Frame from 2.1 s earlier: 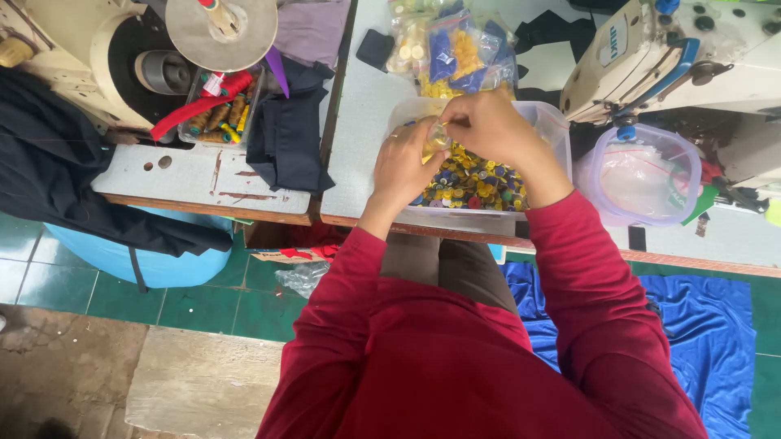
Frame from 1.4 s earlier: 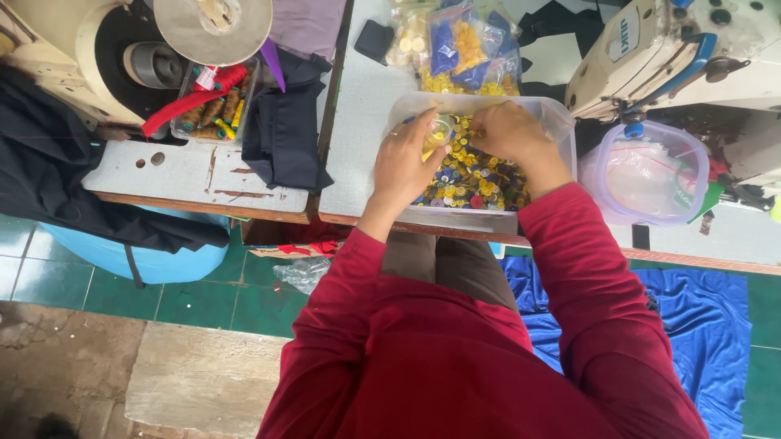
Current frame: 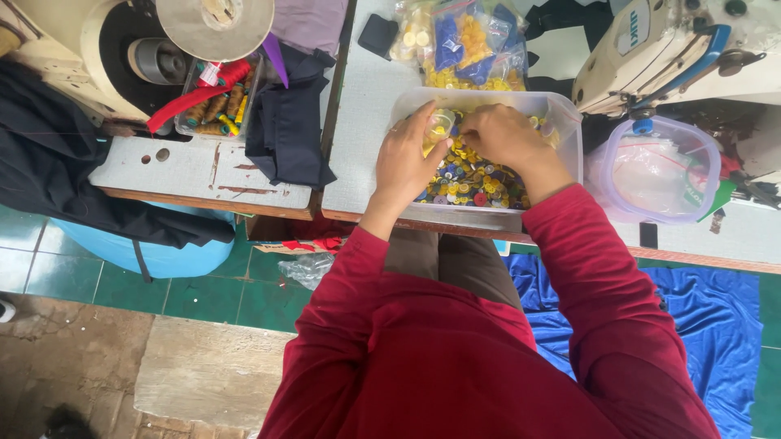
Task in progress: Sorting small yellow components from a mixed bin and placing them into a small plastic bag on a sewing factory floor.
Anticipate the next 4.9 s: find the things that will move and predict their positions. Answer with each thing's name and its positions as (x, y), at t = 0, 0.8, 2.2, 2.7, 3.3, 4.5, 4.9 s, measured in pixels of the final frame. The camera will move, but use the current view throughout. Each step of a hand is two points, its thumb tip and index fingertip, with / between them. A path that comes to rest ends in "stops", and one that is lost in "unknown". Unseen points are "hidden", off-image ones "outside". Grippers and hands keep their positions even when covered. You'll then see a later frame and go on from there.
right hand: (465, 138)/(464, 135) (472, 128)/(464, 122) (480, 147)/(473, 146) (480, 131)/(470, 125) (467, 137)/(449, 142) (471, 146)/(469, 145) (471, 134)/(465, 134)

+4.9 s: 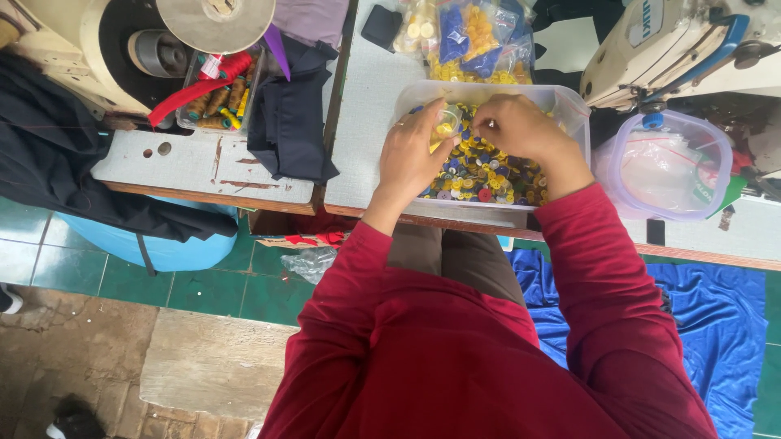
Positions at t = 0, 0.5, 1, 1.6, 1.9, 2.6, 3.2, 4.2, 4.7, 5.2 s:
right hand: (476, 127)/(471, 127) (460, 118)/(455, 112) (489, 125)/(479, 124) (487, 125)/(480, 124) (500, 118)/(491, 118) (489, 139)/(483, 139) (491, 137)/(479, 133) (462, 124)/(453, 120) (465, 118)/(462, 116) (489, 139)/(482, 139)

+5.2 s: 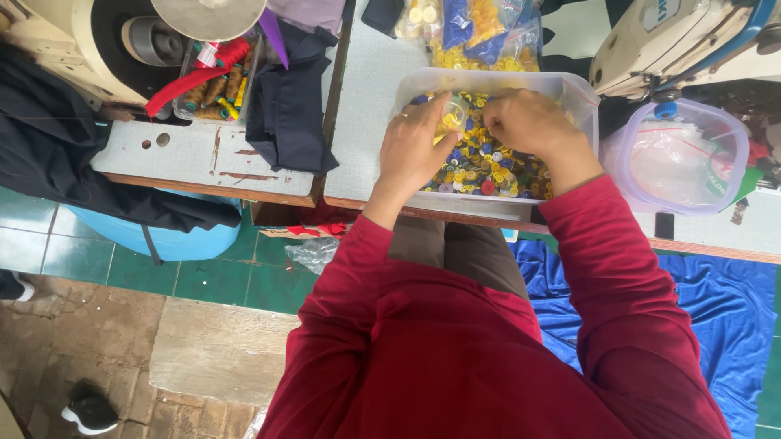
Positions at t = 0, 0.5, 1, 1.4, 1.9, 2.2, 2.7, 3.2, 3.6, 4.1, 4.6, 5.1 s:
right hand: (495, 127)/(487, 127) (501, 123)/(491, 132) (494, 137)/(489, 136) (488, 130)/(488, 129) (465, 111)/(461, 110) (490, 95)/(477, 95) (490, 143)/(488, 142) (481, 125)/(481, 122) (475, 139)/(469, 132) (490, 129)/(490, 131) (461, 111)/(455, 107) (483, 133)/(472, 133)

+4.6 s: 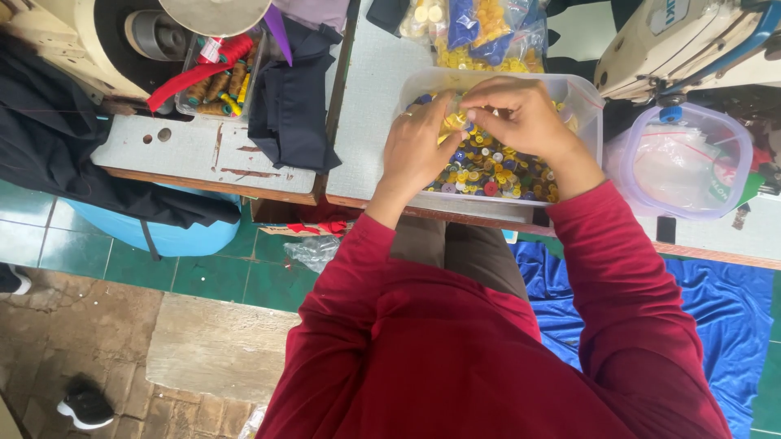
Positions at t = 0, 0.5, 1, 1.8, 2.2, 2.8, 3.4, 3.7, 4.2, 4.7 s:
small zip bag of yellow buttons: (454, 119) (453, 119) (455, 117) (455, 118) (454, 118) (456, 111) (482, 121) stops
left hand: (459, 130)/(453, 96) (460, 133)/(450, 91) (461, 133)/(451, 91) (461, 133)/(451, 91) (463, 133)/(452, 92) (476, 133)/(459, 83) (475, 94)/(480, 96) (496, 120)/(489, 92) (487, 140)/(484, 117) (481, 108)/(480, 107)
right hand: (465, 111)/(459, 107) (486, 134)/(475, 134) (486, 130)/(474, 133) (479, 129)/(479, 128) (470, 105)/(462, 106) (474, 108)/(465, 108) (484, 114)/(480, 87) (484, 106)/(485, 108) (497, 82)/(496, 92) (488, 99)/(490, 89)

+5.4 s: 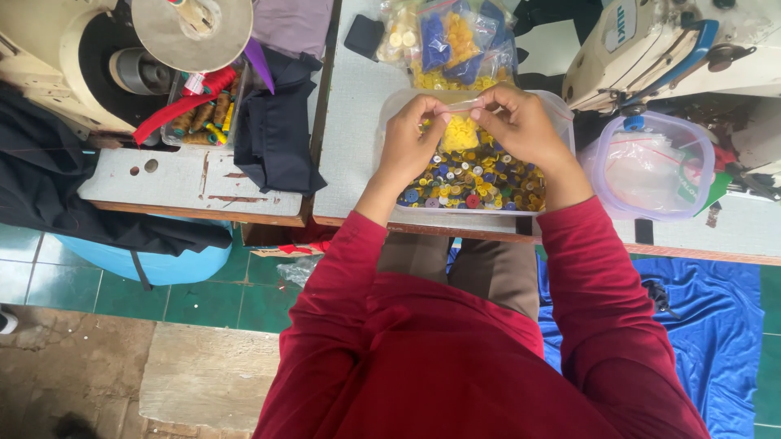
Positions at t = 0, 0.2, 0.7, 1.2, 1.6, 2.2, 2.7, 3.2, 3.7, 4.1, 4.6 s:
small zip bag of yellow buttons: (459, 128) (457, 126) (461, 131) (463, 135) (465, 136) (465, 138) (461, 132) (478, 77) (474, 31) (465, 37) (467, 38)
left hand: (446, 115)/(444, 115) (447, 116)/(448, 115) (456, 125)/(456, 122) (453, 127)/(453, 125) (459, 129)/(459, 124) (458, 132)/(457, 127) (453, 124)/(454, 122) (446, 123)/(440, 105) (438, 196)/(448, 178) (453, 205)/(461, 178) (441, 167)/(442, 146)
right hand: (473, 112)/(471, 109) (477, 110)/(477, 106) (471, 122)/(470, 115) (467, 128)/(468, 121) (472, 126)/(472, 121) (468, 130)/(470, 125) (477, 119)/(483, 117) (469, 106)/(468, 91) (472, 47)/(497, 12) (480, 58)/(480, 30) (459, 147)/(455, 130)

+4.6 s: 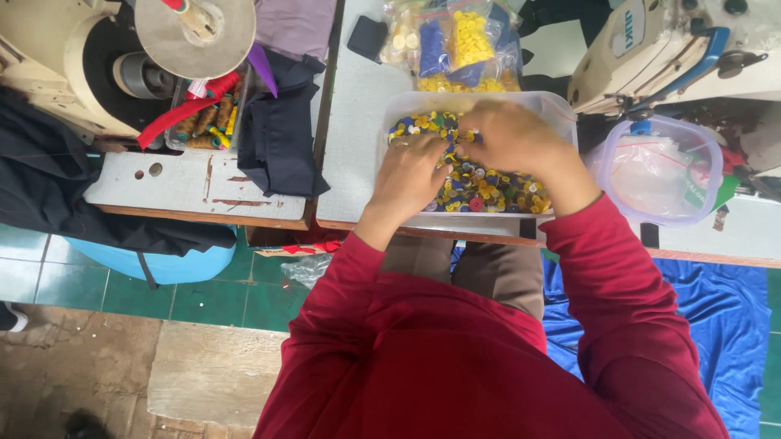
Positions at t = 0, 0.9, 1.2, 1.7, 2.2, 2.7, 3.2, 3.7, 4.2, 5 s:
small empty clear zip bag: hidden hidden hidden (640, 171) (459, 133) (453, 132) (462, 141) (461, 142) (449, 127) (457, 132)
left hand: (444, 167)/(446, 146) (444, 157)/(442, 140) (443, 155)/(440, 139) (444, 155)/(440, 140) (467, 134)/(474, 122) (455, 134)/(442, 138) (471, 162)/(464, 95) (479, 161)/(470, 116) (473, 136)/(450, 100) (474, 150)/(460, 107)
right hand: (462, 147)/(458, 130) (622, 157)/(654, 149) (616, 153)/(649, 143) (657, 167)/(661, 166) (467, 122)/(464, 116) (467, 123)/(466, 117) (473, 133)/(462, 126) (471, 131)/(468, 124) (482, 150)/(479, 147) (477, 119)/(473, 112)

